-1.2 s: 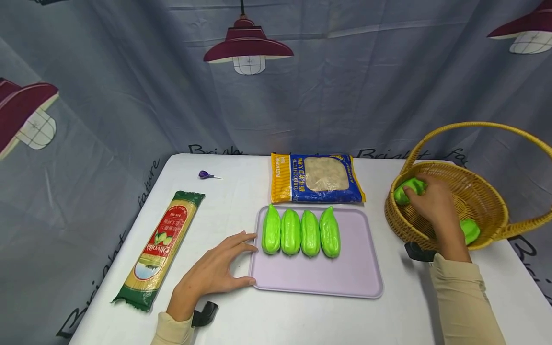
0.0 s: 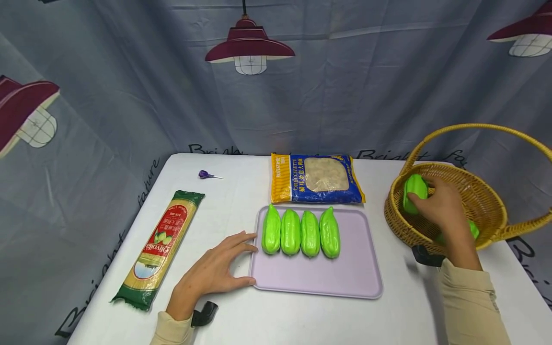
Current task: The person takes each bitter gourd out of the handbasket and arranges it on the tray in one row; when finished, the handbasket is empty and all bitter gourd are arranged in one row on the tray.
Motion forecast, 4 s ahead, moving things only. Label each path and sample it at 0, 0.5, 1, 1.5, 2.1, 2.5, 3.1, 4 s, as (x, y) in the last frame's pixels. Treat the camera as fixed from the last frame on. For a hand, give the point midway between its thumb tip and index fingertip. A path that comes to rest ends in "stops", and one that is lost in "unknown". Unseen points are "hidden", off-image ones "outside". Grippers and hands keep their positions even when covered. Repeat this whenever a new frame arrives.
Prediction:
green bitter gourd: (415, 193) (417, 192) (391, 206) (371, 220) (354, 230) (350, 231) stops
right hand: (425, 185) (426, 184) (399, 202) (377, 216) (359, 225) (355, 225) (353, 225) (395, 209)

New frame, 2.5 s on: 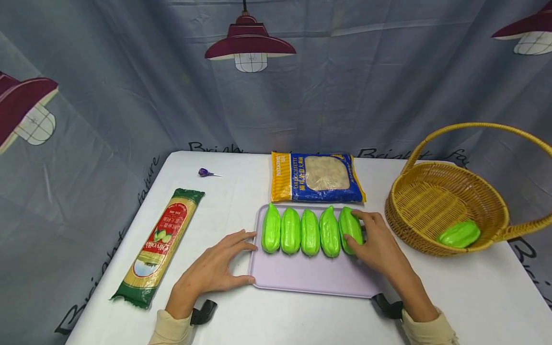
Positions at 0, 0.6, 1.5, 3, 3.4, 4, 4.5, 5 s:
green bitter gourd: (461, 234) (461, 234) (461, 234) (450, 232) (444, 226) (436, 220) (435, 211) (413, 213)
right hand: (356, 225) (353, 225) (396, 209) (454, 213) (457, 212) (446, 213) (441, 202) (421, 203)

